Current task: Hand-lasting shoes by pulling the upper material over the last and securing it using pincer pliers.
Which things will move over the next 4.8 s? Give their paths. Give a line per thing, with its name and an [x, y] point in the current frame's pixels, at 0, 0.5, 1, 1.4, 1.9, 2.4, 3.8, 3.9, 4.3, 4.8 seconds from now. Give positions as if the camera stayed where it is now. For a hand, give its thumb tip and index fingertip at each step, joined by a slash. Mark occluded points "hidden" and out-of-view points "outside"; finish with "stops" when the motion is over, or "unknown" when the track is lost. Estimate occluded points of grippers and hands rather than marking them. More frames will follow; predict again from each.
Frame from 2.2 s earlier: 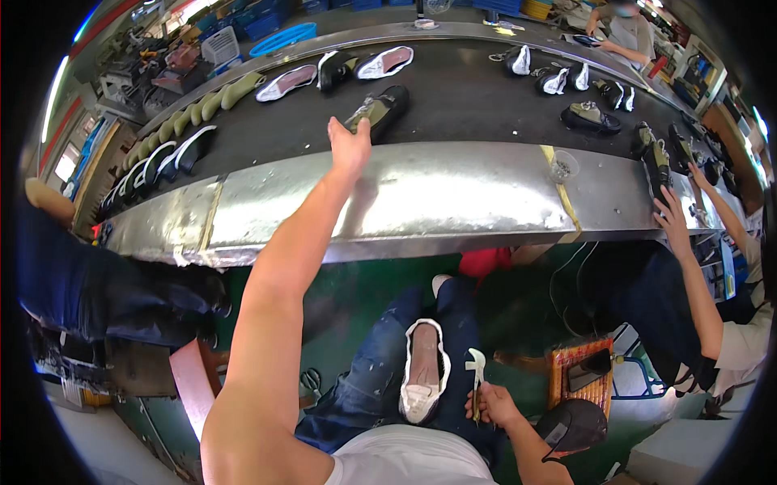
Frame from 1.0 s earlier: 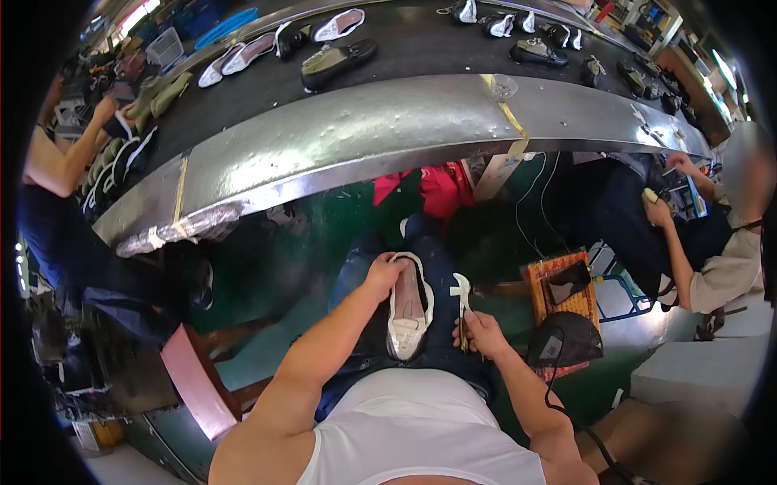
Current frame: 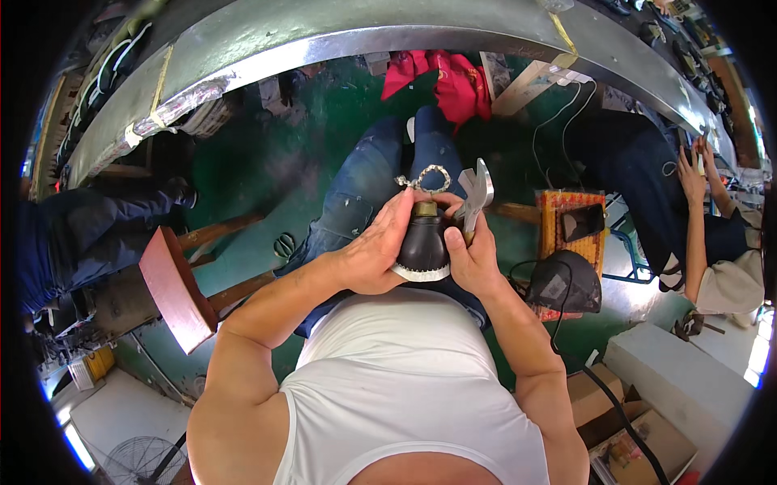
metal lasting pincer pliers: [476, 198] [457, 199] [479, 135] [454, 240] [435, 229] [443, 237] [461, 203] [473, 210] [493, 224] [463, 230]
black and olive shoe on a last: [424, 240] [427, 218] [422, 176] [419, 205] [428, 208] [425, 198] [425, 199] [428, 196] [416, 175] [426, 202]
left hand: [421, 269]/[415, 187] [421, 252]/[416, 164] [413, 182]/[400, 152] [398, 219]/[413, 195] [402, 211]/[402, 198] [393, 198]/[391, 190] [408, 232]/[388, 199] [416, 239]/[397, 197] [398, 197]/[408, 128] [408, 208]/[405, 201]
right hand: [444, 228]/[449, 213] [431, 259]/[449, 198] [452, 185]/[473, 148] [462, 267]/[459, 246] [472, 262]/[470, 242] [454, 266]/[458, 251] [470, 223]/[475, 238] [479, 230]/[475, 245] [487, 259]/[484, 254] [472, 265]/[469, 246]

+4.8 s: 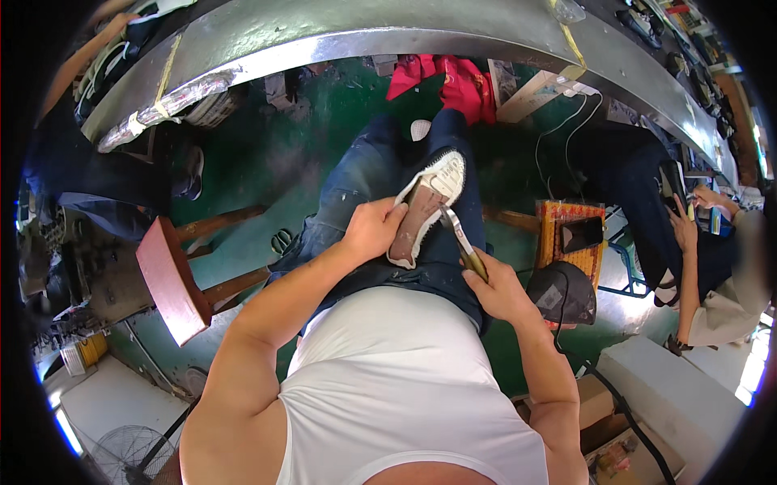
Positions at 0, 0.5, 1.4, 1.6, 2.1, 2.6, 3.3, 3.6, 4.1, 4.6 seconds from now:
metal lasting pincer pliers: [461, 238] [453, 214] [448, 212] [449, 205] [476, 191] [444, 175] [487, 195] [455, 210] [459, 227] [446, 227]
left hand: [408, 212]/[405, 205] [399, 187]/[403, 180] [422, 191]/[412, 167] [424, 192]/[413, 163] [430, 195]/[437, 169] [428, 194]/[408, 163] [429, 196]/[416, 167] [428, 200]/[417, 168] [409, 222]/[407, 199] [419, 231]/[405, 192]
right hand: [469, 272]/[467, 253] [470, 246]/[480, 243] [453, 238]/[447, 240] [448, 231]/[450, 239] [480, 201]/[468, 215] [459, 182]/[465, 203] [483, 215]/[472, 227] [459, 227]/[456, 241] [464, 251]/[469, 268] [450, 243]/[461, 242]

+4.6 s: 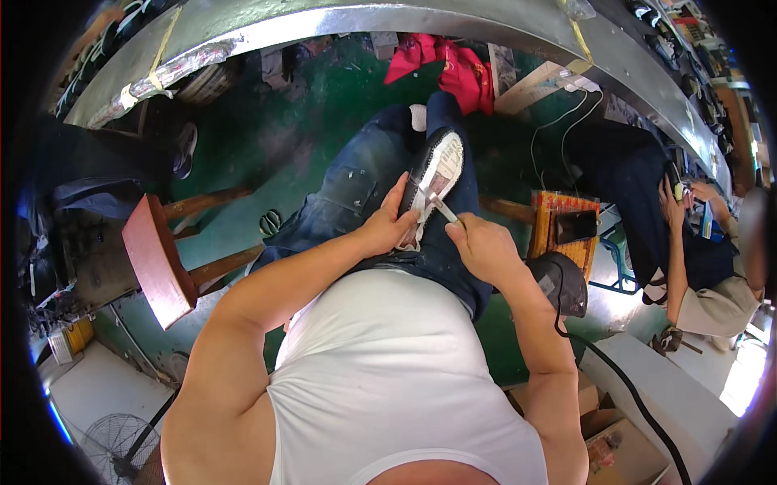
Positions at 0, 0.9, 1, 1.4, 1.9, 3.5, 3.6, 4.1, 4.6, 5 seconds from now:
metal lasting pincer pliers: [444, 210] [442, 187] [453, 175] [470, 170] [476, 182] [445, 214] [451, 208] [441, 228] [443, 209] [453, 227]
black and olive shoe on a last: [431, 188] [424, 186] [424, 189] [426, 175] [417, 52] [454, 180] [461, 180] [457, 186] [441, 154] [392, 208]
left hand: [415, 213]/[402, 173] [412, 231]/[402, 177] [412, 227]/[401, 174] [436, 220]/[398, 165] [366, 32]/[436, 49] [446, 101]/[466, 124] [447, 100]/[470, 122] [451, 116]/[452, 104] [446, 120]/[423, 113] [393, 192]/[403, 192]
right hand: [448, 227]/[459, 226] [449, 202]/[464, 211] [460, 187]/[460, 210] [474, 176]/[461, 194] [485, 186]/[463, 201] [458, 189]/[478, 153] [466, 195]/[483, 151] [435, 207]/[457, 139] [440, 182]/[474, 131] [465, 232]/[474, 198]

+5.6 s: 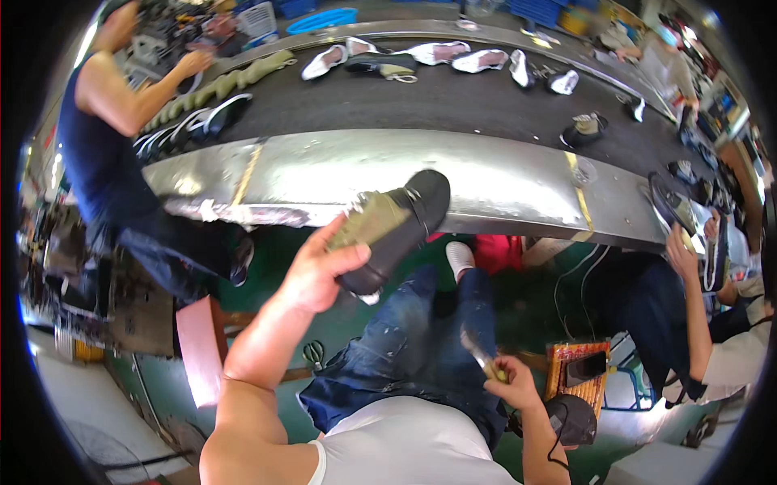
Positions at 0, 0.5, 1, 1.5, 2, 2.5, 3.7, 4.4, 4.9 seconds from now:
metal lasting pincer pliers: [482, 359] [535, 196] [539, 203] [547, 212] [549, 209] [548, 226] [523, 190] [514, 201] [494, 331]
black and olive shoe on a last: [388, 234] [491, 112] [530, 122] stops
black and olive shoe on a last: [381, 65] [381, 65] [381, 65] [381, 82] [357, 86] [339, 107] [360, 95] [341, 221] [422, 352]
black and olive shoe on a last: [435, 52] [435, 52] [435, 52] [435, 52] [435, 52] [446, 61] [369, 160] stops
left hand: [367, 248]/[363, 214] [502, 106]/[497, 96] [392, 70]/[382, 54] [360, 92]/[351, 76] [384, 89]/[372, 78] [437, 57]/[414, 58] [358, 111]/[329, 95] [310, 246]/[318, 235] [431, 358]/[422, 329]
right hand: [486, 383]/[490, 365] [538, 220]/[554, 202] [541, 223]/[556, 201] [544, 224]/[558, 213] [545, 223]/[560, 210] [546, 238]/[560, 211] [528, 213]/[541, 195] [512, 227]/[529, 212] [475, 356]/[481, 346]

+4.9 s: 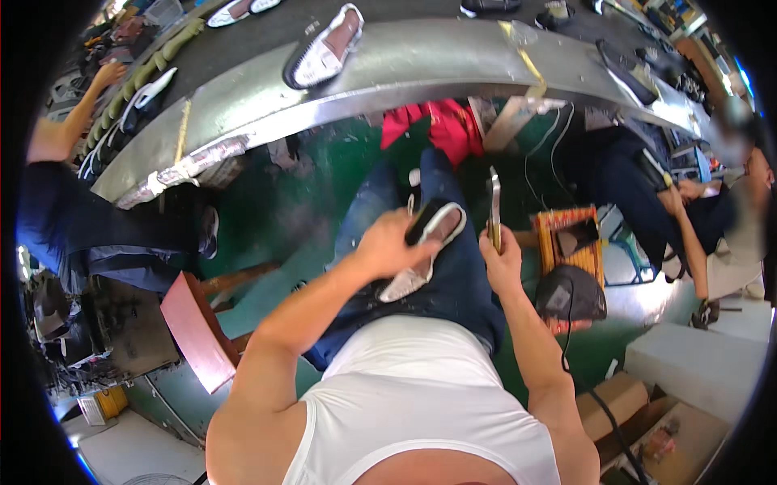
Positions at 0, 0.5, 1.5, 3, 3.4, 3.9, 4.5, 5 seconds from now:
metal lasting pincer pliers: [495, 209] [460, 254] [416, 235] [470, 220] [450, 264] [433, 256] [438, 229] [449, 224]
black and olive shoe on a last: [422, 251] [415, 237] [400, 248] [428, 240] [438, 243] [427, 243] [430, 236] [430, 237]
left hand: [436, 250]/[417, 222] [424, 208]/[417, 174] [383, 213]/[385, 194] [424, 272]/[412, 232] [431, 276]/[408, 237] [390, 230]/[407, 236] [409, 235]/[402, 217] [424, 241]/[418, 213]
right hand: [481, 239]/[485, 229] [461, 281]/[455, 270] [428, 259]/[433, 249] [462, 247]/[462, 241] [474, 281]/[470, 258] [456, 275]/[460, 267] [458, 249]/[457, 231] [459, 237]/[470, 238]

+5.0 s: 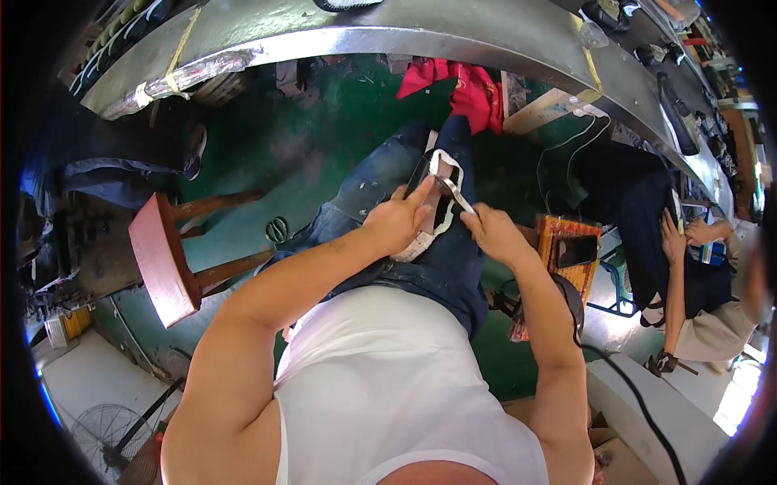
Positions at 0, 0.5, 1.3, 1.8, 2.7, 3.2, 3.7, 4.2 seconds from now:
metal lasting pincer pliers: [458, 198] [453, 180] [491, 240] [472, 248] [464, 225] [445, 216] [469, 223] [470, 173]
black and olive shoe on a last: [431, 204] [430, 204] [438, 182] [432, 210] [442, 216] [428, 209] stops
left hand: [425, 209]/[427, 176] [424, 221]/[421, 183] [411, 203]/[425, 152] [423, 218]/[418, 174] [429, 218]/[424, 203] [429, 182]/[427, 176] [454, 192]/[429, 180] [447, 195]/[427, 184]
right hand: [465, 215]/[474, 219] [461, 196]/[471, 202] [476, 270]/[477, 258] [472, 279]/[471, 278] [474, 250]/[470, 255] [442, 243]/[450, 249] [476, 250]/[465, 251] [475, 196]/[481, 210]

